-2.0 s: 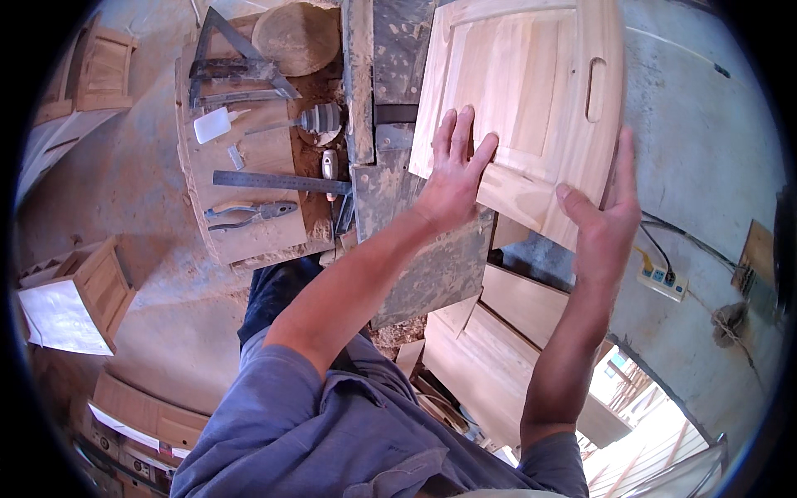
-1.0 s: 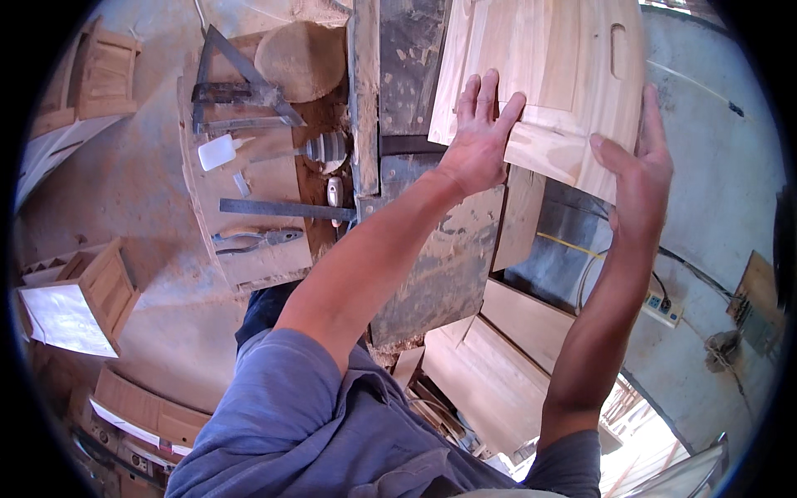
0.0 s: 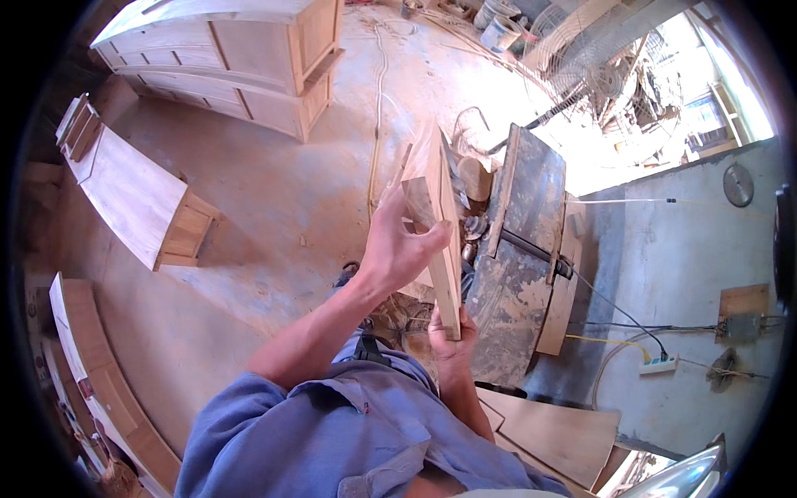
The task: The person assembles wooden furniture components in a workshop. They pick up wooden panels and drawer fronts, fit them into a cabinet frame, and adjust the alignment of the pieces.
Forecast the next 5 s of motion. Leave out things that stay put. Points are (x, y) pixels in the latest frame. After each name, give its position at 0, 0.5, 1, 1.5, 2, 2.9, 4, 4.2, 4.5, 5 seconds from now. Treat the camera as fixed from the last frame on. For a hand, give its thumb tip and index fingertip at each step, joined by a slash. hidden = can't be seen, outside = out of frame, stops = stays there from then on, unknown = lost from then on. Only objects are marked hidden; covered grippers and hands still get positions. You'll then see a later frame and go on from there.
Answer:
wooden cabinet door with slot handle: (433, 218) (319, 172) (300, 100) (355, 48) (418, 4) outside (310, 1) (305, 7) stops
left hand: (446, 225)/(435, 194) (322, 133)/(316, 122) (279, 112)/(278, 83) (342, 10)/(351, 19) outside outside (330, 3)/(328, 4) (328, 6)/(334, 8) (326, 12)/(337, 13) (323, 6)/(334, 2)
right hand: (465, 309)/(455, 294) (353, 258)/(336, 255) (312, 166)/(300, 166) (363, 107)/(349, 111) (441, 45)/(436, 50) outside outside (285, 9)/(272, 8) (283, 11)/(267, 10) (275, 11)/(261, 9)

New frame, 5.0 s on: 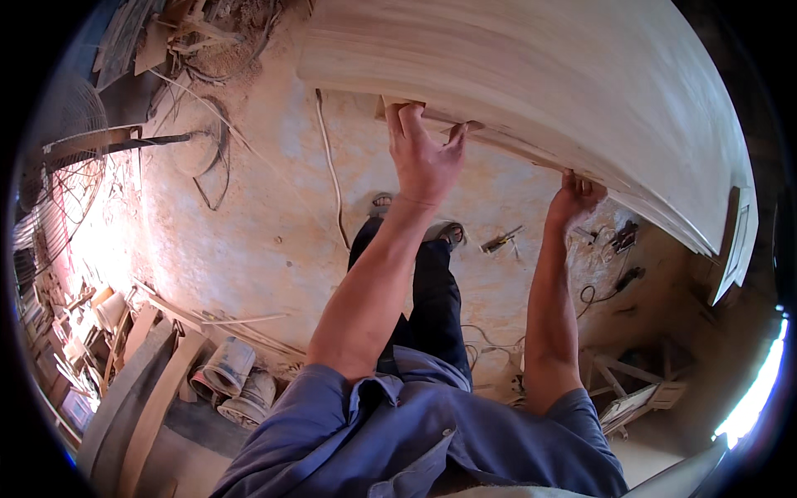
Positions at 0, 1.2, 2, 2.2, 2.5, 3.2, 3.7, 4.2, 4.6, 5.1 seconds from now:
wooden cabinet door with slot handle: (498, 139) (490, 120) (514, 118) (513, 113) (511, 114) (449, 223) (213, 232) (168, 163) (213, 46) outside
left hand: (458, 125)/(427, 108) (414, 94)/(386, 89) (420, 97)/(389, 92) (419, 96)/(388, 93) (418, 95)/(391, 94) (363, 214)/(332, 184) (106, 257)/(118, 211) (62, 216)/(81, 158) (126, 6)/outside unknown
right hand: (567, 169)/(596, 173) (526, 157)/(553, 165) (553, 155)/(587, 168) (550, 150)/(584, 163) (553, 157)/(585, 165) (513, 252)/(534, 236) (330, 156)/(328, 150) (246, 121)/(239, 134) (280, 53)/(278, 72) outside

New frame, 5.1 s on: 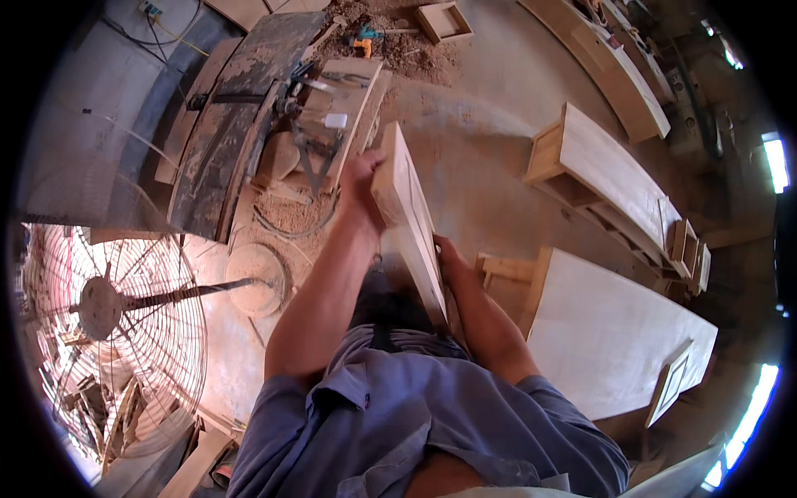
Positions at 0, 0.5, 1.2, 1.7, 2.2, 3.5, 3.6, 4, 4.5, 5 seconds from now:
wooden cabinet door with slot handle: (413, 224) (492, 125) (382, 6) (279, 8) (248, 36) (241, 43) (241, 43) (233, 50) (220, 64) (210, 78)
left hand: (385, 154)/(403, 155) (473, 91)/(461, 83) (390, 51)/(381, 56) (351, 9)/(322, 26) (298, 5)/(277, 21) (275, 19)/(265, 31) (274, 19)/(265, 32) (266, 27)/(259, 39) (257, 41)/(244, 52) (250, 54)/(231, 66)
right hand: (421, 247)/(417, 236) (522, 150)/(509, 157) outside outside outside/(229, 7) outside/(222, 8) outside/(222, 9) (244, 4)/(213, 17) (228, 19)/(196, 34) (212, 34)/(180, 51)

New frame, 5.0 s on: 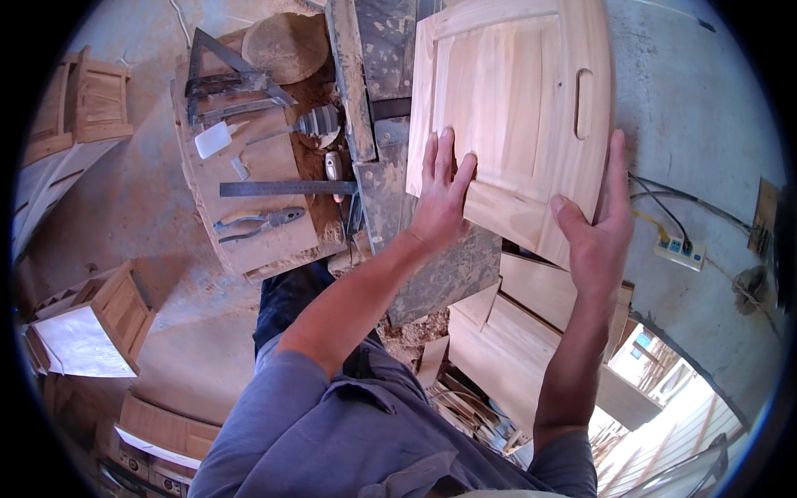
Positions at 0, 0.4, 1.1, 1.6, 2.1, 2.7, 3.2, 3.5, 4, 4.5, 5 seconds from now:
wooden cabinet door with slot handle: (501, 106) (501, 69) (500, 19) (526, 17) (381, 244) (437, 271) (445, 216) (448, 140) (446, 238) (440, 245) (453, 206)
left hand: (462, 205)/(476, 157) (466, 168)/(478, 120) (472, 116)/(481, 65) (441, 128)/(421, 40) (259, 296)/(264, 228) (474, 302)/(458, 248) (491, 218)/(467, 163) (493, 112)/(469, 77) (499, 267)/(492, 202) (490, 273)/(476, 205) (508, 224)/(491, 157)
right hand: (563, 197)/(615, 133) (573, 146)/(617, 87) (577, 69)/(611, 26) (602, 93)/(629, 59) (450, 311)/(475, 259) (384, 314)/(424, 295) (388, 272)/(435, 252) (387, 220)/(435, 194) (380, 292)/(421, 271) (374, 298)/(419, 277) (379, 273)/(426, 248)

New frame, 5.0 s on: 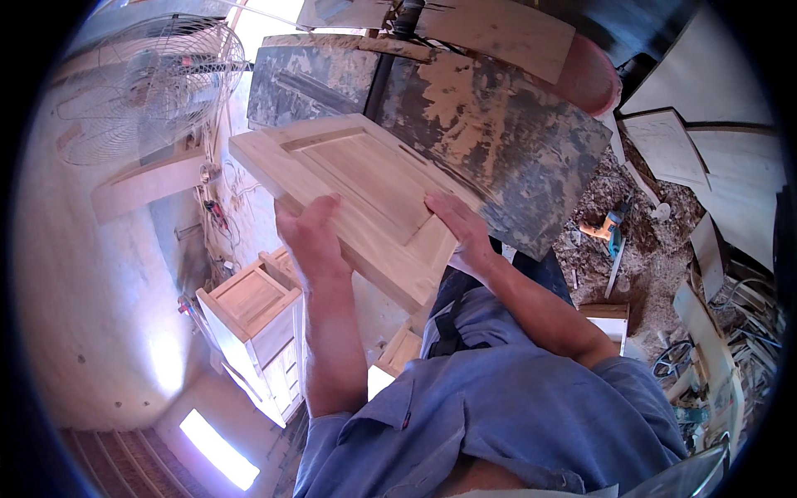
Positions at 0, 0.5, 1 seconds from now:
wooden cabinet door with slot handle: (361, 187) (325, 163) (290, 125)
left hand: (329, 193)/(305, 177) (286, 159)/(279, 152) (242, 118)/(241, 115)
right hand: (429, 239)/(429, 200) (396, 211)/(391, 172) (349, 169)/(338, 133)

